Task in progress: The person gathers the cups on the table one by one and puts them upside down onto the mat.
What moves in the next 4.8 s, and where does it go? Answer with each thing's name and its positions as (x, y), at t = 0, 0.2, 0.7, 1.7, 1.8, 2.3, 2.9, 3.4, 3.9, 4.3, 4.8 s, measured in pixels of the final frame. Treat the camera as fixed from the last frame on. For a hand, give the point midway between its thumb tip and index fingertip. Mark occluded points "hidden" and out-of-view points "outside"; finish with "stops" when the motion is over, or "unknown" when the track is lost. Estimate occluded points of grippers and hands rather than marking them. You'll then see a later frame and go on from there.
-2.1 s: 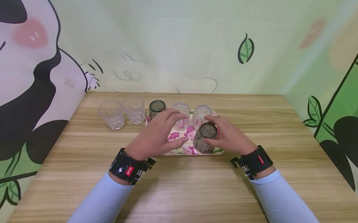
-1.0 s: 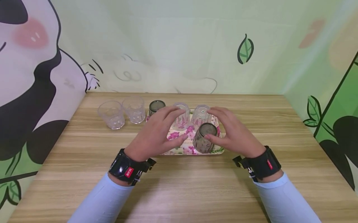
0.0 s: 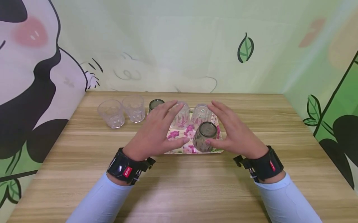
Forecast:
left hand: (183, 121) (183, 121) (181, 120) (157, 104) (157, 104) (149, 102) (144, 101) (143, 101) stops

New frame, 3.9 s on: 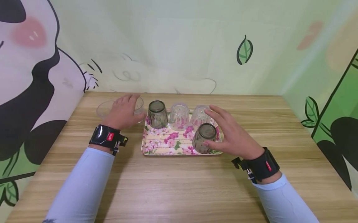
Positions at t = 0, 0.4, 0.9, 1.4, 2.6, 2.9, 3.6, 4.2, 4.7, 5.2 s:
clear faceted glass cup: (135, 110) (135, 110) (135, 110) (135, 110) (135, 109) (134, 109) (134, 105) (135, 100) (136, 98) (143, 98)
left hand: (143, 104) (144, 106) (143, 105) (142, 102) (143, 108) (142, 109) (142, 104) (140, 99) (140, 97) (144, 97)

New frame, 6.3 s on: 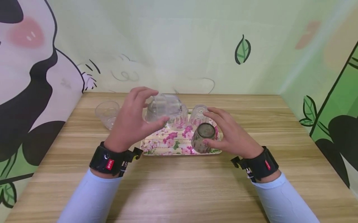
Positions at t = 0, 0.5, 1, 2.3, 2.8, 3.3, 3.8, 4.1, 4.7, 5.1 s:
clear faceted glass cup: (165, 109) (173, 117) (178, 122) (188, 132) (189, 134) (190, 134) (191, 132) (190, 131) (185, 132) (182, 134)
left hand: (162, 107) (171, 115) (177, 121) (185, 130) (187, 132) (184, 130) (182, 129) (176, 124) (169, 117) (170, 116)
right hand: (200, 126) (200, 125) (200, 125) (196, 132) (195, 133) (195, 133) (197, 132) (194, 131) (185, 130) (178, 129)

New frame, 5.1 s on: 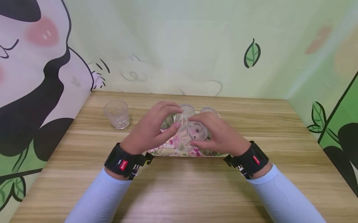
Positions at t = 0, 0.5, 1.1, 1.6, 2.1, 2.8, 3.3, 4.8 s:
left hand: (179, 117) (180, 119) (181, 118) (182, 119) (183, 120) (185, 119) (186, 121) (176, 114)
right hand: (187, 130) (184, 133) (182, 133) (179, 134) (188, 123) (201, 121) (201, 124) (198, 127)

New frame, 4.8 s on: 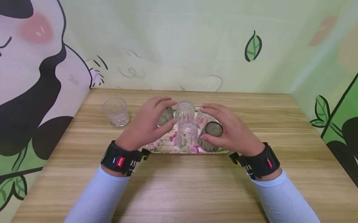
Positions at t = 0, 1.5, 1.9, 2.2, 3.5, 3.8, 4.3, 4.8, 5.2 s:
clear faceted glass cup: (116, 112) (116, 112) (116, 112) (116, 112) (118, 111) (118, 111) (119, 108) (123, 101) (128, 96)
left hand: (174, 111) (139, 97) (131, 98) (129, 98) (124, 102) (124, 102) (128, 104) (128, 98) (132, 92)

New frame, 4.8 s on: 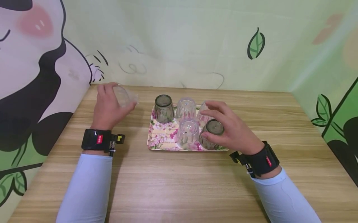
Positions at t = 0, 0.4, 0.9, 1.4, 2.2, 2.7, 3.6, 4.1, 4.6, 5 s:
clear faceted glass cup: (124, 98) (130, 93) (138, 89) (154, 93) (180, 112) (191, 121) (191, 125) (192, 124) stops
left hand: (129, 95) (133, 89) (137, 90) (149, 95) (174, 113) (184, 121) (185, 124) (185, 123) (185, 121) (176, 112)
right hand: (198, 124) (199, 123) (199, 123) (200, 122) (202, 118) (200, 121) (197, 127) (197, 126) (199, 124) (199, 123)

